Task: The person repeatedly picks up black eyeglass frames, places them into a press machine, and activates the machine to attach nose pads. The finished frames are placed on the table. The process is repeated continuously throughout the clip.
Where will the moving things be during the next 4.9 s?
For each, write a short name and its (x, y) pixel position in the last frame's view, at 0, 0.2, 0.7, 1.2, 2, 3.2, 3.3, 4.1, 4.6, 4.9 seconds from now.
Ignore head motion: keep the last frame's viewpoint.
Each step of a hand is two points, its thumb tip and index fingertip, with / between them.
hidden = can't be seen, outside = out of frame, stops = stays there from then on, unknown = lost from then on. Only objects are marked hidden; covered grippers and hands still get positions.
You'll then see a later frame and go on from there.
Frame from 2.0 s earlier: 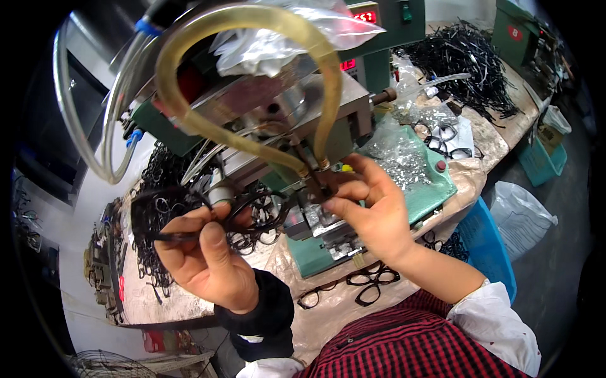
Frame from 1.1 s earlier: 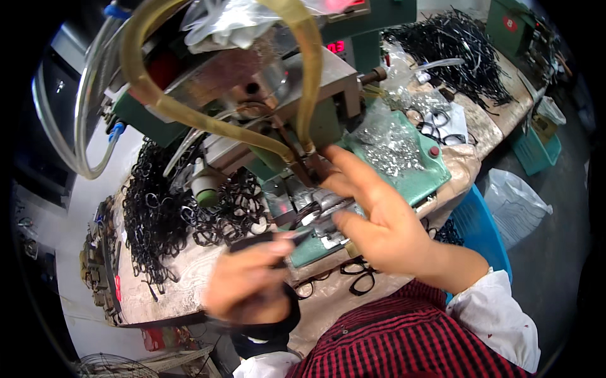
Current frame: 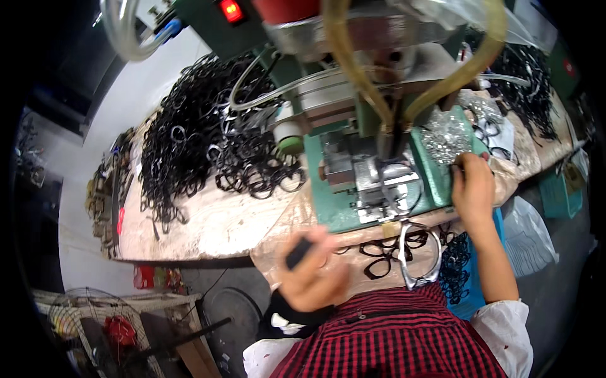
black eyeglass frame: hidden hidden hidden (192, 206) (385, 221) (387, 223) (387, 223) hidden hidden hidden
black eyeglass frame: hidden hidden hidden (287, 216) (287, 216) (240, 214) (240, 202) (399, 241) (402, 219) (397, 225)
left hand: (334, 259)/(338, 252) (201, 216)/(194, 207) (206, 170)/(202, 176) (156, 165)/(167, 147) (388, 230)/(403, 232) (243, 218)/(236, 210) (242, 207)/(240, 205) (373, 229)/(389, 221) (387, 202)/(406, 215) (370, 229)/(386, 238)
right hand: (457, 168)/(457, 162) (453, 157)/(452, 149) (460, 173)/(458, 167) (392, 155)/(399, 112) (468, 162)/(472, 145) (455, 177)/(455, 169) (447, 173)/(445, 162) (435, 178)/(427, 144) (457, 172)/(458, 164) (453, 169)/(457, 167)

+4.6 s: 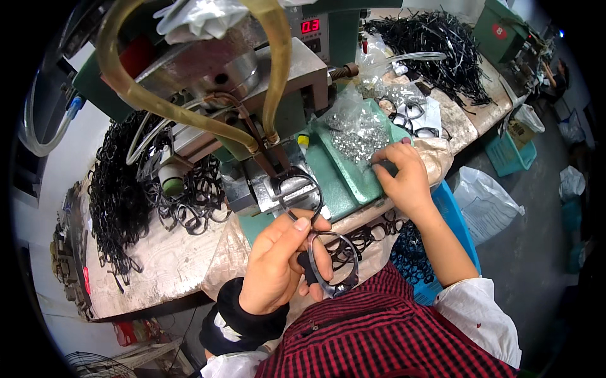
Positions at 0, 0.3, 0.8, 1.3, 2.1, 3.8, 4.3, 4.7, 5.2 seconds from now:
black eyeglass frame: hidden hidden hidden (162, 192) (195, 234) (315, 233) (315, 233) hidden hidden
black eyeglass frame: hidden hidden hidden hidden hidden (162, 203) (173, 234) (220, 251) (168, 181)
left hand: (299, 215)/(325, 223) (292, 243)/(315, 248) (177, 179)/(174, 170) (181, 198)/(175, 197) (204, 251)/(183, 242) (174, 207)/(175, 213) (160, 235)/(157, 230) (221, 260)/(205, 243) (154, 216)/(134, 198)
right hand: (381, 166)/(380, 158) (377, 164)/(380, 161) (369, 158)/(366, 150) (345, 170)/(343, 143) (297, 194)/(293, 136) (391, 172)/(391, 166) (348, 135)/(348, 119) (381, 166)/(383, 163) (384, 164)/(387, 162)

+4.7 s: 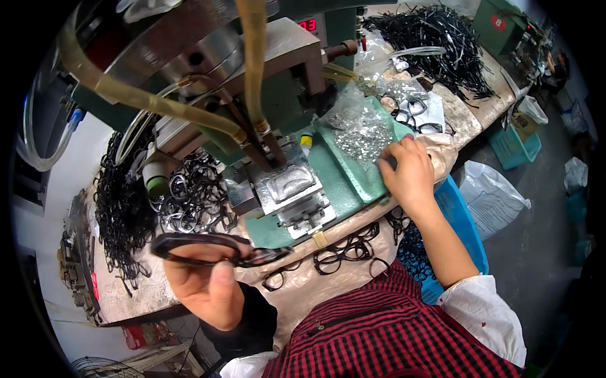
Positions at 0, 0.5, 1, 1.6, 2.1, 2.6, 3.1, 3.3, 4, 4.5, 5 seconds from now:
black eyeglass frame: (227, 251) (174, 184) (170, 231) (161, 185) (178, 248) (157, 192) (158, 200) (157, 241) (313, 239) (319, 229) (319, 233)
left hand: (229, 261)/(212, 244) (161, 219)/(141, 202) (167, 251)/(140, 232) (147, 218)/(127, 191) (163, 267)/(146, 238) (142, 215)/(123, 188) (142, 233)/(126, 213) (149, 251)/(130, 230) (303, 253)/(304, 256) (313, 245)/(318, 243) (170, 275)/(157, 264)
right hand: (386, 163)/(389, 160) (389, 161)/(393, 158) (375, 151)/(373, 145) (331, 139)/(326, 132) (294, 170)/(294, 134) (292, 174)/(301, 114) (283, 177)/(288, 124) (284, 180)/(291, 121) (336, 158)/(322, 102) (305, 138)/(312, 135) (336, 133)/(332, 129)

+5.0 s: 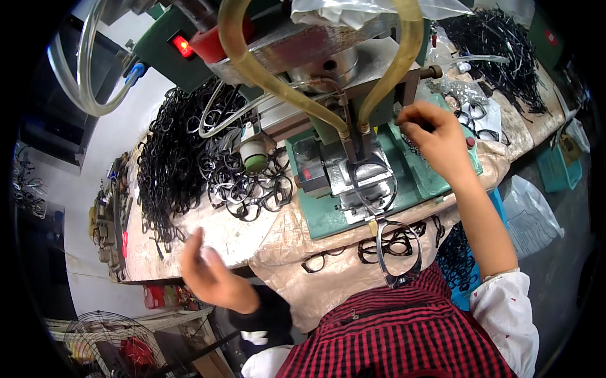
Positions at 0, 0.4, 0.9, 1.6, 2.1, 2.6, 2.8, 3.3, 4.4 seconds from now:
black eyeglass frame: hidden hidden (246, 186) (388, 218) (385, 218) (383, 218) (383, 218) (383, 218) hidden
black eyeglass frame: hidden hidden hidden hidden hidden hidden hidden (243, 182) (374, 217)
left hand: (215, 243)/(202, 231) (246, 176)/(234, 173) (231, 191)/(224, 185) (373, 230)/(379, 230) (372, 226)/(381, 227) (239, 229)/(230, 215) (266, 163)/(255, 160) (257, 180)/(254, 184) (374, 223)/(379, 227)
right hand: (404, 124)/(400, 120) (423, 169)/(420, 157) (378, 149)/(384, 103) (444, 164)/(434, 144) (442, 172)/(440, 164) (443, 155)/(443, 144) (437, 148)/(434, 141) (421, 164)/(418, 149) (454, 148)/(456, 131)

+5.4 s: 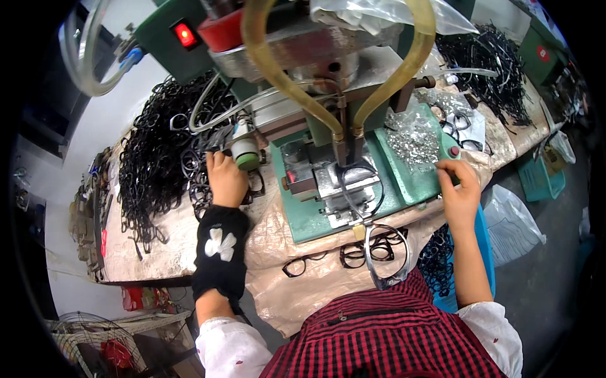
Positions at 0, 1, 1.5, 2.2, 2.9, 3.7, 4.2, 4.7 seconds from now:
black eyeglass frame: hidden (270, 213) (373, 220) (372, 223) (372, 223) hidden hidden hidden
black eyeglass frame: hidden hidden hidden hidden (244, 196) (366, 222) stops
left hand: (241, 168)/(239, 165) (273, 229)/(261, 216) (362, 230)/(366, 232) (226, 175)/(215, 169) (233, 185)/(235, 182) (356, 205)/(379, 213) (342, 233)/(357, 238) (238, 182)/(237, 178)
right hand: (440, 173)/(440, 167) (363, 188)/(366, 130) (439, 169)/(440, 158) (430, 153)/(428, 146) (365, 154)/(369, 122) (433, 138)/(443, 104) (433, 173)/(435, 170) (432, 164)/(430, 156)

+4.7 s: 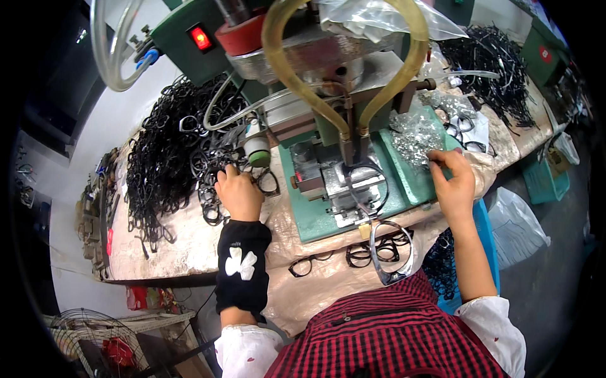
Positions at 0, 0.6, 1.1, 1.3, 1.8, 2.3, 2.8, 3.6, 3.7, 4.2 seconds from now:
black eyeglass frame: hidden (237, 186) (290, 201) (376, 220) (372, 221) (375, 220) (375, 220) hidden hidden hidden
black eyeglass frame: hidden hidden hidden hidden hidden hidden (260, 186) (235, 191) (241, 200) (373, 219)
left hand: (250, 180)/(248, 177) (243, 188)/(240, 185) (296, 225)/(286, 215) (369, 233)/(375, 232) (363, 245)/(373, 241) (265, 157)/(260, 157) (258, 183)/(254, 183) (198, 202)/(224, 178) (227, 222)/(237, 189) (379, 236)/(406, 216)
right hand: (439, 166)/(437, 159) (375, 157)/(378, 123) (370, 188)/(378, 126) (424, 150)/(430, 109) (439, 173)/(442, 170) (438, 159)/(435, 148) (425, 174)/(423, 165) (372, 184)/(378, 129) (396, 180)/(392, 138) (450, 152)/(447, 139)

